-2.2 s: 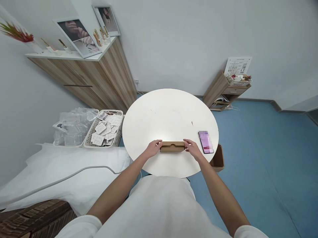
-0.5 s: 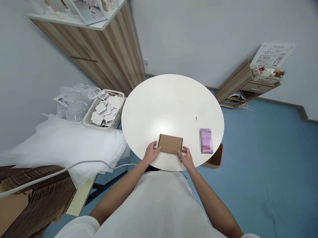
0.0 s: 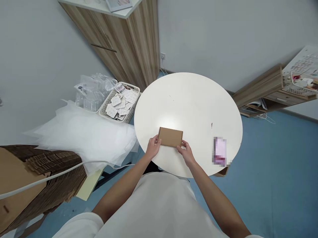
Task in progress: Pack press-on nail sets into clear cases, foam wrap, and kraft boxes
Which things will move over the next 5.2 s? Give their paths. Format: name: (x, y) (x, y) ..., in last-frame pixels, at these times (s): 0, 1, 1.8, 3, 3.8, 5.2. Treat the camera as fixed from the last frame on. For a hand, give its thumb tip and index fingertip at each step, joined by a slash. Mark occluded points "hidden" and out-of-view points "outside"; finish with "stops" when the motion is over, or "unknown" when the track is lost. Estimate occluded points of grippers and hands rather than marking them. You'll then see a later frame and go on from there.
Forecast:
small kraft cardboard box: (170, 138) (190, 130) (264, 183) hidden hidden hidden
left hand: (160, 139)/(159, 135) (179, 133)/(177, 124) (257, 186)/(251, 173) (164, 167)/(163, 160) (123, 134)/(122, 130) (127, 123)/(132, 117)
right hand: (178, 146)/(181, 140) (197, 144)/(200, 144) (269, 200)/(269, 197) (181, 168)/(181, 161) (132, 132)/(133, 129) (137, 121)/(137, 120)

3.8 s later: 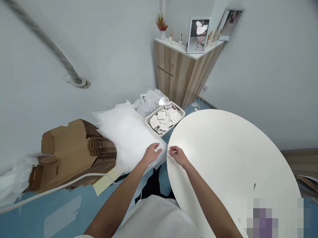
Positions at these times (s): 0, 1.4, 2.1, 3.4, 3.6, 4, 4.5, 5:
white card of reddish press-on nails: hidden (175, 144) (224, 215) (217, 199) (209, 188) (191, 157) (179, 143) (181, 143)
left hand: (161, 150)/(160, 145) (170, 142)/(175, 139) (217, 207)/(215, 208) (212, 210)/(219, 187) (202, 194)/(210, 177) (185, 159)/(191, 147) (175, 145)/(180, 137) (174, 148)/(177, 140)
right hand: (170, 153)/(169, 150) (179, 145)/(179, 144) (238, 226)/(227, 225) (219, 211)/(224, 193) (212, 200)/(218, 183) (192, 165)/(199, 154) (180, 149)/(185, 140) (179, 153)/(186, 146)

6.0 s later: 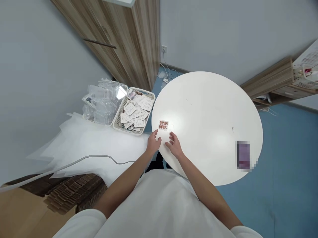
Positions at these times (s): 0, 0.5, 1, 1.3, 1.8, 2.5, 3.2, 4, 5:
clear hinged plastic case: hidden hidden hidden hidden hidden (97, 93) (96, 134) (191, 189) (233, 173)
left hand: (159, 138)/(158, 129) (151, 155)/(148, 147) (127, 172)/(125, 164) (117, 167)/(115, 160) (93, 110)/(87, 101) (93, 99)/(91, 89) (87, 139)/(79, 125) (181, 191)/(179, 177) (230, 170)/(223, 166)
right hand: (167, 143)/(171, 132) (172, 154)/(170, 146) (143, 163)/(142, 157) (128, 157)/(128, 150) (108, 109)/(110, 98) (107, 109)/(105, 90) (104, 148)/(110, 120) (197, 216)/(204, 186) (245, 174)/(237, 162)

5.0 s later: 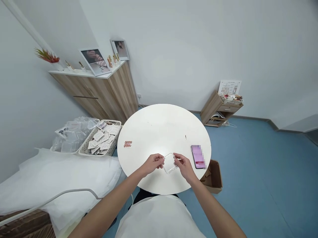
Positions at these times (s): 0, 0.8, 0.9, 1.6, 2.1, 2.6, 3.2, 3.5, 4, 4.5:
clear hinged plastic case: (169, 163) (172, 157) (171, 156) (173, 160) (173, 159) (173, 161) (170, 160) (168, 160) stops
left hand: (164, 159)/(165, 160) (167, 159)/(166, 158) (167, 159)/(165, 160) (172, 170)/(171, 152) (172, 168)/(170, 152) (169, 165)/(168, 161) (167, 165)/(165, 160) (166, 166)/(163, 161) (163, 167)/(162, 163) (162, 169)/(163, 165)
right hand: (175, 159)/(173, 154) (178, 157)/(178, 153) (176, 163)/(176, 154) (179, 170)/(177, 160) (179, 168)/(177, 158) (179, 159)/(176, 155) (177, 155)/(176, 151) (175, 167)/(175, 160) (173, 170)/(172, 162) (171, 171)/(170, 163)

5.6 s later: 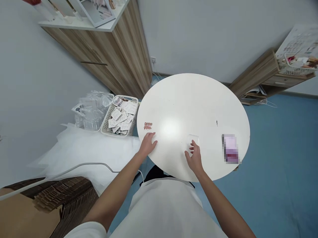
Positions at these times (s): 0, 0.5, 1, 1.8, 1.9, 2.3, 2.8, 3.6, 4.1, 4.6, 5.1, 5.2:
white card of reddish press-on nails: (148, 126) (148, 126) (148, 126) (167, 139) (175, 144) (194, 155) (193, 152) (194, 150) (190, 155) (186, 167) (194, 172) (197, 172)
clear hinged plastic case: (193, 143) (193, 143) (193, 143) (193, 143) (193, 143) (193, 143) (193, 143) (193, 143) (190, 152) (188, 164) (194, 168) (197, 168)
left hand: (157, 141)/(156, 133) (145, 132)/(146, 121) (145, 131)/(147, 122) (162, 144)/(164, 132) (169, 149)/(171, 136) (188, 160)/(191, 148) (187, 158)/(189, 147) (188, 157)/(188, 143) (185, 155)/(186, 150) (180, 163)/(183, 159) (188, 169)/(189, 163) (190, 170)/(191, 164)
right hand: (187, 152)/(192, 141) (152, 133)/(155, 123) (153, 132)/(154, 123) (171, 145)/(172, 133) (178, 150)/(179, 137) (196, 162)/(198, 150) (195, 159)/(196, 148) (195, 158)/(200, 145) (194, 161)/(196, 150) (192, 178)/(196, 160) (209, 162)/(202, 156) (208, 161)/(203, 155)

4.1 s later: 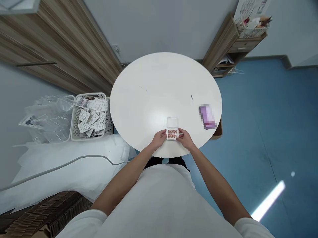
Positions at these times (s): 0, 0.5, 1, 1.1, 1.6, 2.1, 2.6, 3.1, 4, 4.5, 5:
white card of reddish press-on nails: (172, 134) (166, 143) (173, 145) (175, 144) (183, 141) (186, 142) (182, 139) (181, 136) (147, 134) (126, 122) (123, 114)
clear hinged plastic case: (172, 132) (167, 141) (173, 142) (175, 142) (183, 140) (186, 141) (182, 139) (181, 136) (146, 134) (126, 122) (123, 114)
left hand: (168, 135)/(168, 131) (160, 143)/(163, 138) (166, 145)/(168, 140) (168, 145)/(170, 140) (176, 141)/(176, 136) (179, 142)/(179, 138) (178, 144)/(173, 136) (177, 144)/(176, 146) (142, 140)/(140, 132) (124, 127)/(123, 121) (120, 120)/(119, 115)
right hand: (177, 138)/(178, 128) (173, 151)/(175, 135) (185, 133)/(179, 130) (184, 132)/(180, 129) (192, 132)/(189, 129) (195, 137)/(190, 133) (191, 141)/(187, 135) (189, 140)/(186, 133) (153, 140)/(149, 132) (133, 126)/(129, 118) (128, 119)/(126, 112)

